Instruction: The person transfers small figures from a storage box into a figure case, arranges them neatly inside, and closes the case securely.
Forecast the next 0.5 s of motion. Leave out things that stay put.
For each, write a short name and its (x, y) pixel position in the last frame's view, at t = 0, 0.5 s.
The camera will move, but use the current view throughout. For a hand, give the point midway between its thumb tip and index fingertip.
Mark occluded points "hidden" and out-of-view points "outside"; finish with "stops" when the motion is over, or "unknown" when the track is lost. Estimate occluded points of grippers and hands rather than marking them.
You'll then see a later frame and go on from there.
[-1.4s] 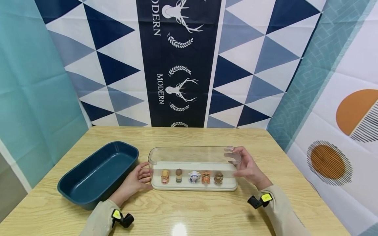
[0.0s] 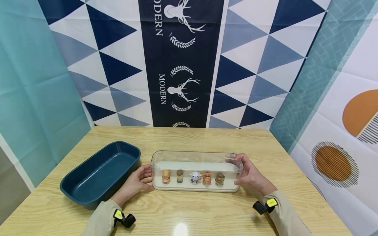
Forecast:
right hand: (241, 173) (242, 162)

